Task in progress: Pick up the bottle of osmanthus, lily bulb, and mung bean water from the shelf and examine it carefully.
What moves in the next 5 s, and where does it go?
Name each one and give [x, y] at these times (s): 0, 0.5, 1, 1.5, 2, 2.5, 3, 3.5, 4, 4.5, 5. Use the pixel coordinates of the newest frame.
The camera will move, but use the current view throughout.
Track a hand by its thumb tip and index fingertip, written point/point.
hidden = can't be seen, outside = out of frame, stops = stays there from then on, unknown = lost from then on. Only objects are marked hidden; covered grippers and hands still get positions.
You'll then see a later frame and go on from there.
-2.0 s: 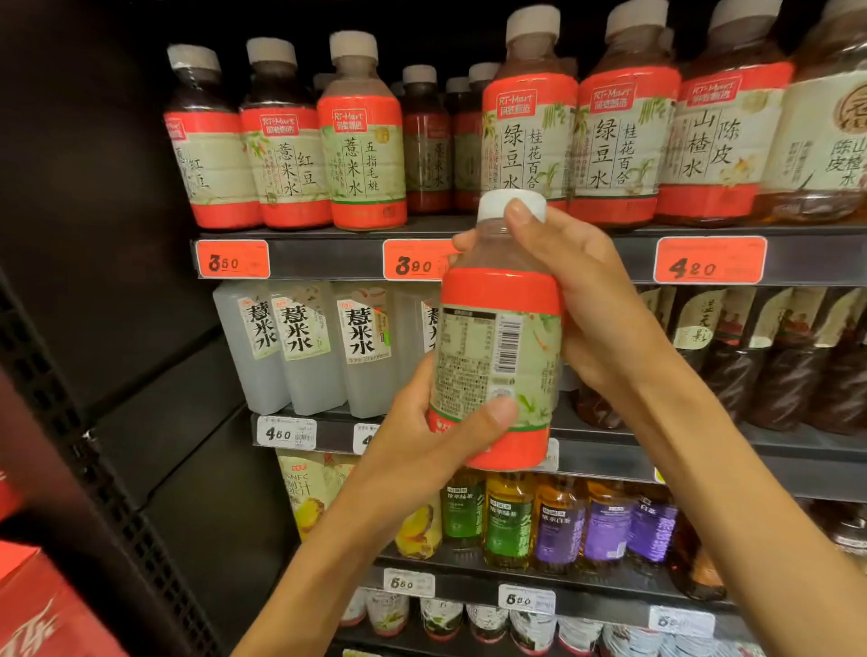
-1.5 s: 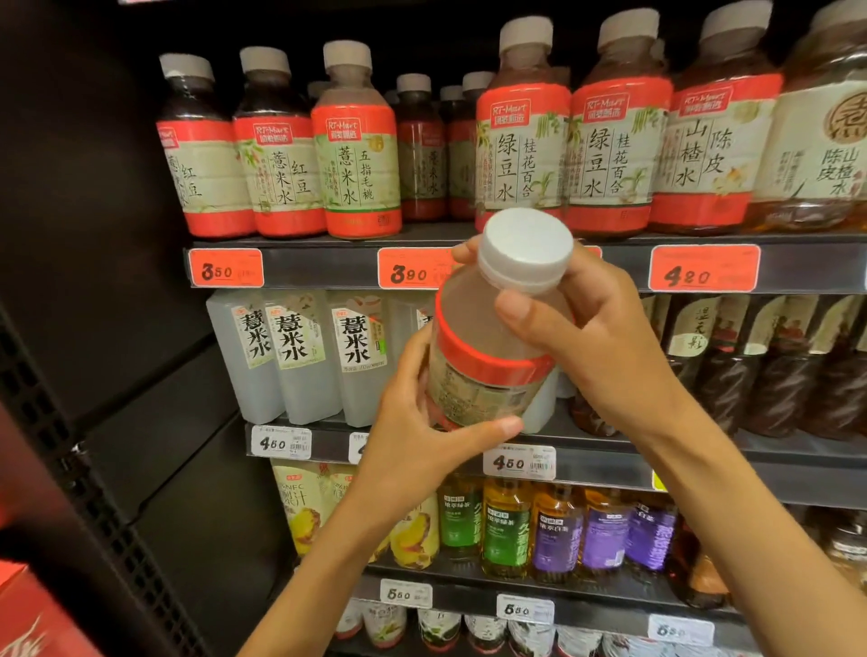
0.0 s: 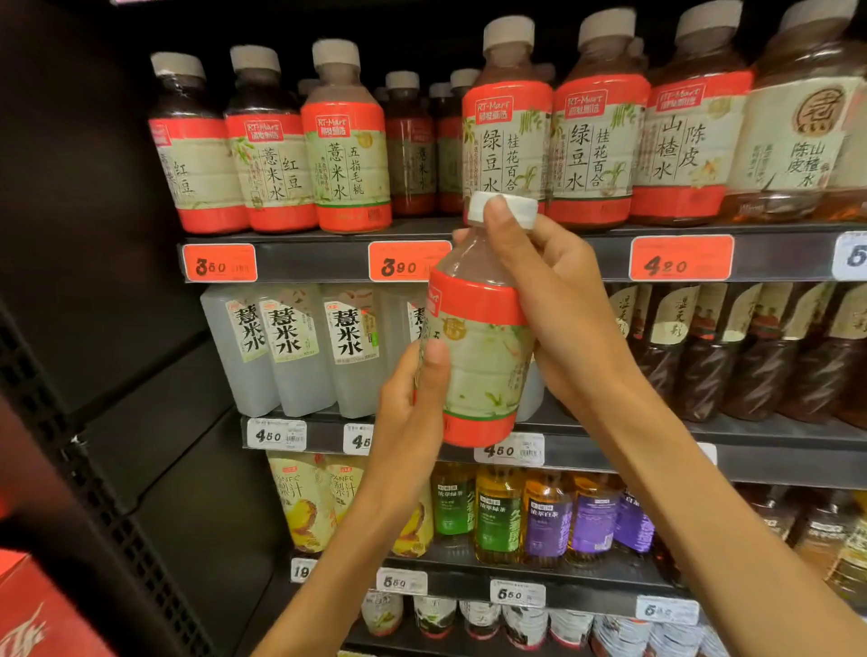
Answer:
coix seed water bottle with red and green label: [480, 332] [482, 349] [481, 351] [482, 351] [506, 366] [479, 403] [461, 395] [457, 369] [459, 370] [491, 352] [467, 297]
left hand: [440, 340]/[479, 335] [419, 334]/[469, 336] [426, 331]/[507, 342] [427, 330]/[505, 334] [493, 367]/[531, 365] [433, 362]/[548, 433] [412, 356]/[518, 386] [472, 402]/[457, 361] [495, 439]/[447, 324] [492, 419]/[488, 354] [422, 313]/[469, 305]
right hand: [487, 213]/[466, 226] [482, 234]/[453, 260] [484, 216]/[449, 239] [484, 231]/[458, 249] [468, 245]/[463, 278] [465, 314]/[455, 336] [441, 278]/[432, 300] [450, 270]/[445, 223] [464, 373]/[437, 276] [459, 232]/[453, 257] [471, 163]/[436, 190]

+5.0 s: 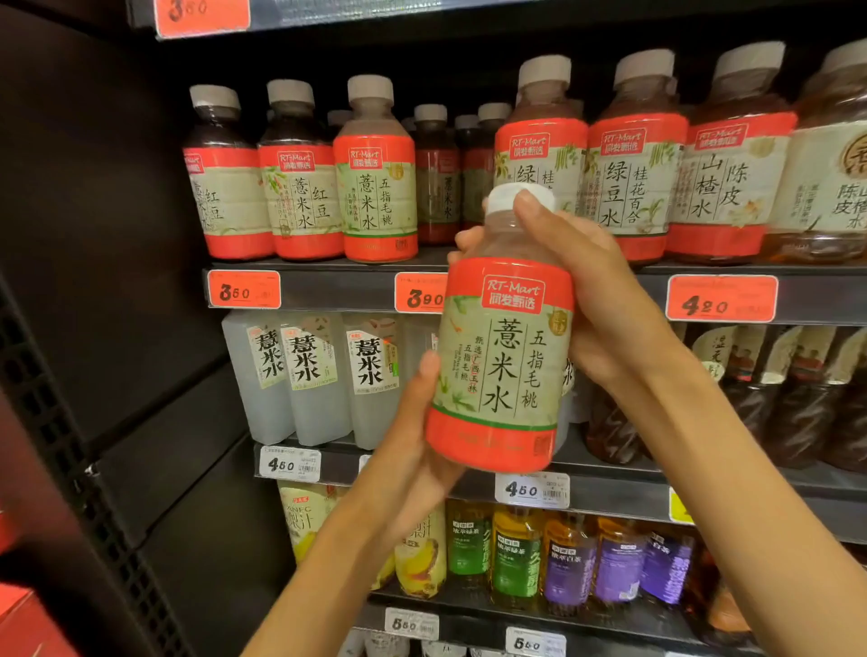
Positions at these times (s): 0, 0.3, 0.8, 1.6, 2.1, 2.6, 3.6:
coix seed water bottle with red and green label: [504, 339] [505, 289] [458, 182] [450, 169] [450, 171] stops
mung bean water bottle with red and white label: [540, 152] [540, 152] [540, 152] [540, 152] [540, 152] [540, 152] [568, 229]
left hand: [459, 356]/[500, 342] [531, 373]/[500, 310] [494, 242]/[442, 193] [483, 221]/[404, 162] [484, 225]/[404, 163] [482, 237]/[403, 167] [599, 318]/[540, 225]
right hand: [513, 202]/[472, 226] [508, 162]/[487, 175] [460, 62]/[469, 39] [445, 142]/[463, 50] [459, 147]/[467, 95] [499, 147]/[588, 88] [609, 130]/[574, 129]

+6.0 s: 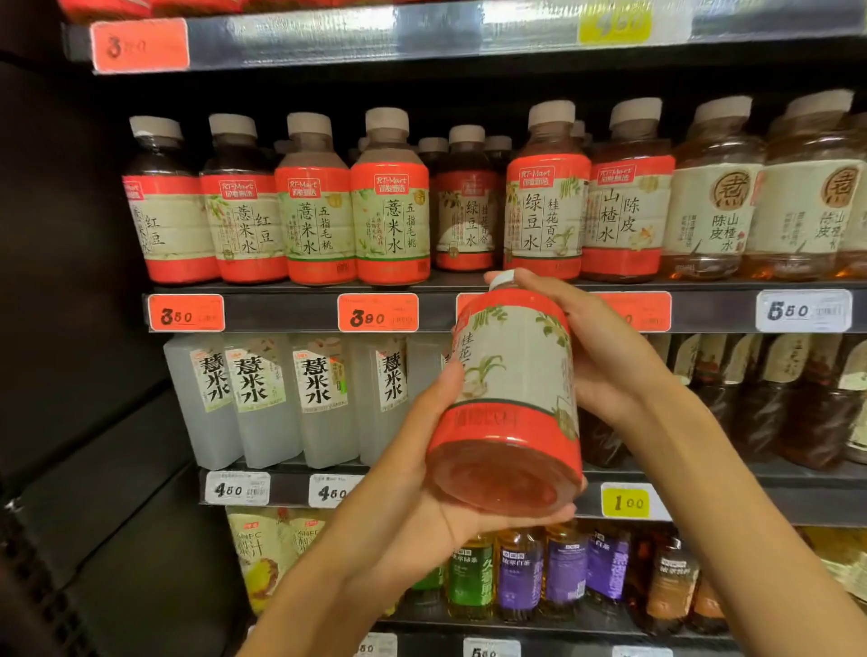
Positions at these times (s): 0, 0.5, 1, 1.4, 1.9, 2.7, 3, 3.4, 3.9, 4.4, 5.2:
mung bean water bottle with red and white label: [509, 393] [505, 393] [501, 394] [503, 397] [487, 379] [512, 398] [497, 383] [503, 392] [492, 381] [507, 389] [530, 386]

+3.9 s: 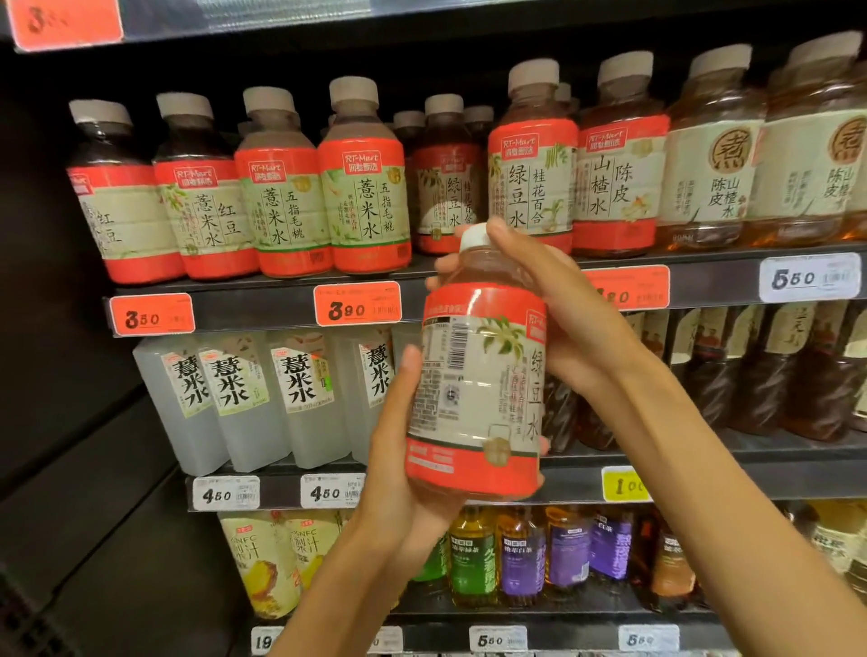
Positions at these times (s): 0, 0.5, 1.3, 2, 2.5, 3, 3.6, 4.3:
mung bean water bottle with red and white label: [480, 373] [496, 380] [520, 376] [491, 366] [479, 273] [461, 178] [453, 181] [446, 180]
left hand: [440, 354]/[502, 350] [464, 374]/[503, 360] [503, 389]/[570, 379] [479, 378]/[552, 370] [509, 339]/[490, 299] [495, 262]/[417, 191] [486, 248]/[398, 189] [461, 238]/[404, 195]
right hand: [484, 224]/[448, 240] [481, 213]/[463, 239] [499, 247]/[474, 269] [471, 243]/[447, 268] [463, 185]/[471, 137] [423, 125]/[486, 51] [437, 128]/[467, 102] [459, 162]/[460, 125]

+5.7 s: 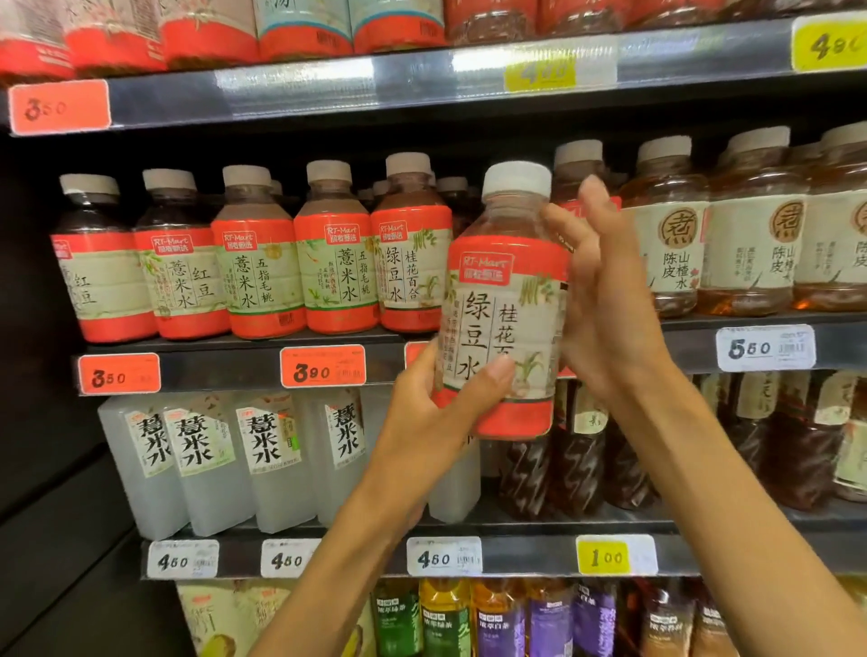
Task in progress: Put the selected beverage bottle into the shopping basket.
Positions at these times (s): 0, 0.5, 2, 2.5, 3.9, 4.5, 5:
mung bean water bottle with red and white label: [504, 309] [631, 524] hidden hidden hidden hidden hidden
left hand: [520, 371]/[506, 329] [574, 514]/[621, 507] unknown
right hand: [557, 199]/[497, 209] [666, 412]/[649, 414] unknown

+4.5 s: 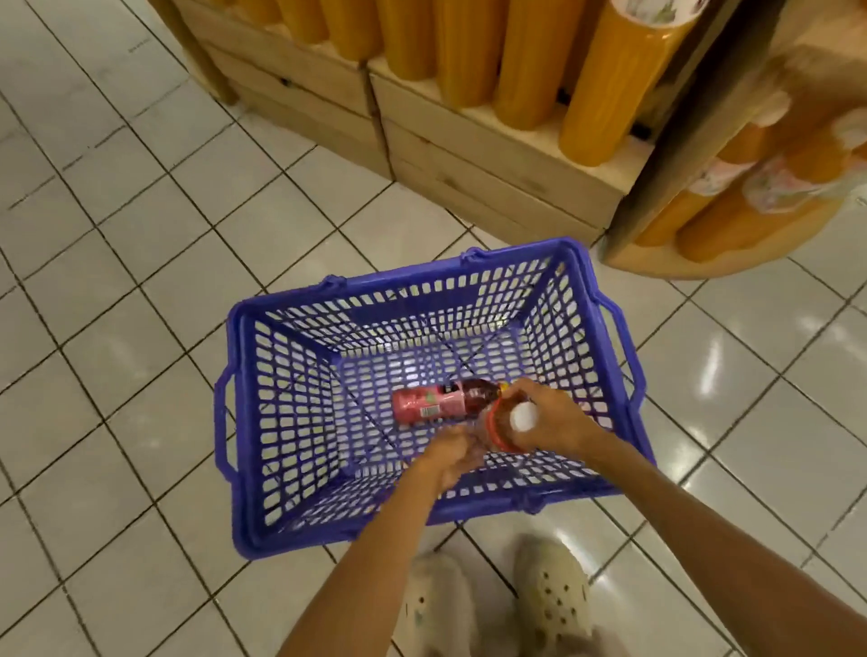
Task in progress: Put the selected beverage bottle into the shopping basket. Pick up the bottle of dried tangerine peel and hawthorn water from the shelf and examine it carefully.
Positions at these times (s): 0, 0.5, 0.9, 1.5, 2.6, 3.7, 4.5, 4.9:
mung bean water bottle with red and white label: [504, 424] [512, 424] [520, 448] [520, 448] hidden hidden hidden hidden
left hand: [477, 441]/[490, 435] [458, 433]/[464, 423] unknown

